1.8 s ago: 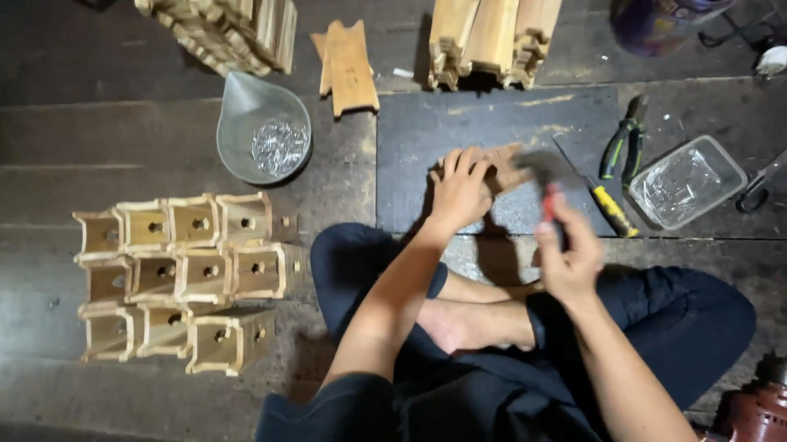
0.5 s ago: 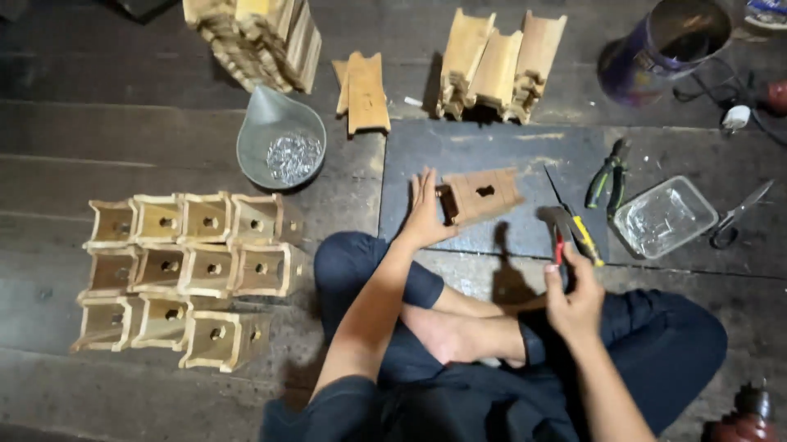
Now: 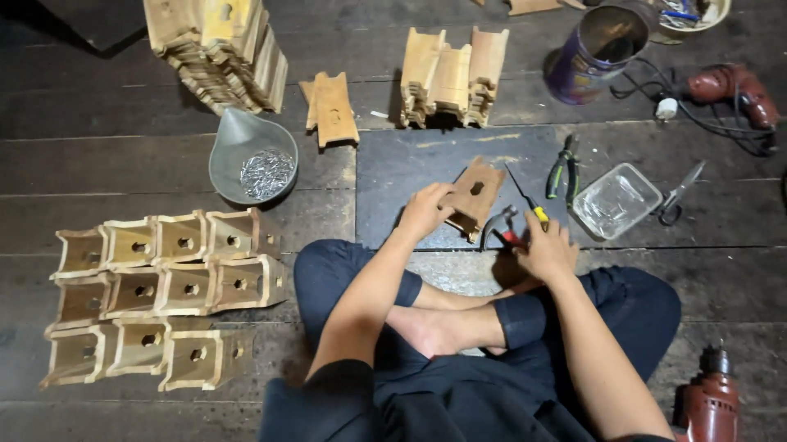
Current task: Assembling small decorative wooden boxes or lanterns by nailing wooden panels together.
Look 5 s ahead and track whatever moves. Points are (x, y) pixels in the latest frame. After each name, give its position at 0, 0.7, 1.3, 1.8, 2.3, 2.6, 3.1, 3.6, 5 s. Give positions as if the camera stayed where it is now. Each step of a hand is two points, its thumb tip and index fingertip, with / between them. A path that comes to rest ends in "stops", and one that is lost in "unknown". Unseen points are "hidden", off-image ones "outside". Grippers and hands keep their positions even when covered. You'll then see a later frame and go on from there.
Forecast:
four-sided wooden box with cutouts: (473, 196) (451, 213) (462, 218) (456, 216) (476, 185) (484, 190) (471, 208) (469, 206) (513, 225)
claw hammer with red and black handle: (512, 238) (523, 255) (516, 249) (510, 245) (544, 223) (528, 208) (533, 203) (522, 207) hidden
left hand: (451, 207)/(458, 187) (451, 253)/(423, 191) (459, 257)/(434, 190) (444, 204)/(431, 185) (464, 190)/(451, 166) (491, 236)/(472, 175) (468, 211)/(459, 185) (465, 211)/(452, 191) (493, 282)/(460, 177)
right hand: (516, 253)/(524, 214) (456, 246)/(473, 205) (470, 246)/(488, 194) (515, 279)/(527, 250) (541, 235)/(546, 223) (525, 222)/(526, 216) (536, 215)/(535, 208) (521, 225)/(527, 204) (587, 235)/(578, 177)

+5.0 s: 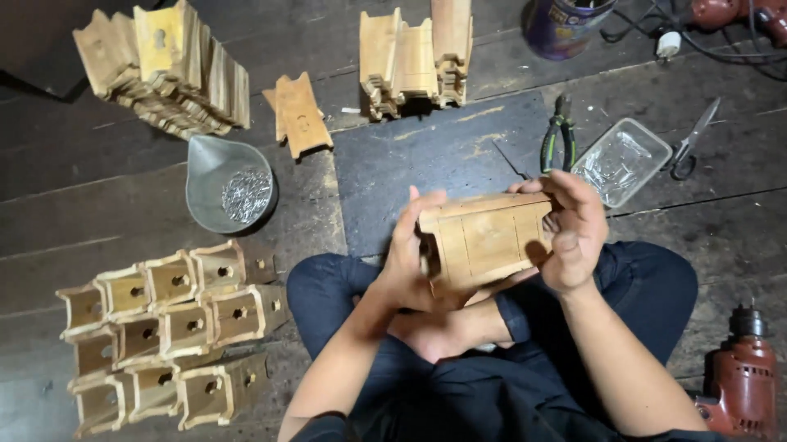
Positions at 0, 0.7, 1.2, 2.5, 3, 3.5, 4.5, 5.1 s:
four-sided wooden box with cutouts: (486, 239) (429, 187) (431, 183) (431, 199) (432, 218) (457, 207) (458, 324) (460, 398)
claw hammer with red and black handle: hidden (504, 219) (459, 201) (499, 232) (497, 241) stops
left hand: (473, 302)/(419, 197) (412, 191)/(389, 184) (413, 190)/(411, 194) (410, 208)/(409, 198) (425, 200)/(405, 178) (449, 220)/(430, 197) (436, 412)/(406, 265) (395, 422)/(482, 309)
right hand: (567, 242)/(554, 171) (511, 247)/(518, 220) (484, 211)/(479, 200) (507, 245)/(511, 221) (597, 180)/(622, 173) (451, 203)/(471, 174) (476, 371)/(504, 272) (475, 404)/(463, 353)

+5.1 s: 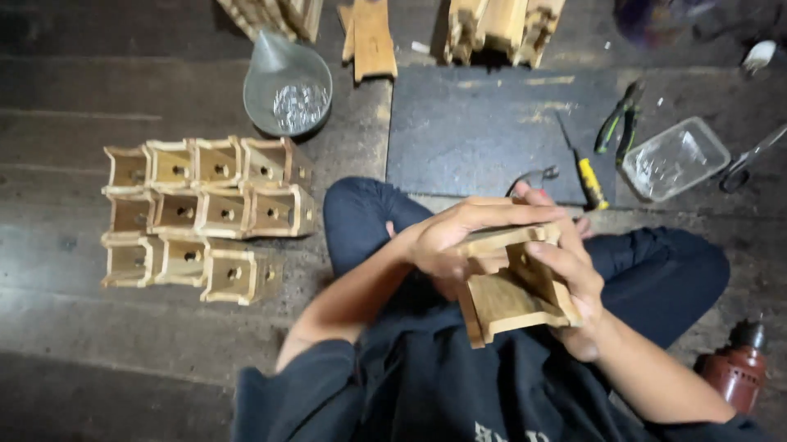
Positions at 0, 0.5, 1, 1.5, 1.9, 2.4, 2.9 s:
four-sided wooden box with cutouts: (516, 282) (522, 271) (510, 209) (372, 222) (138, 371) (306, 301) (282, 258)
left hand: (460, 282)/(554, 213) (470, 278)/(534, 177) (488, 255)/(477, 153) (376, 234)/(358, 217) (148, 383)/(114, 365) (288, 311)/(268, 322) (284, 274)/(263, 267)
right hand: (527, 293)/(528, 246) (561, 322)/(574, 241) (503, 263)/(611, 171) (377, 260)/(407, 220) (405, 237)/(421, 187) (449, 202)/(460, 175) (460, 204)/(466, 173)

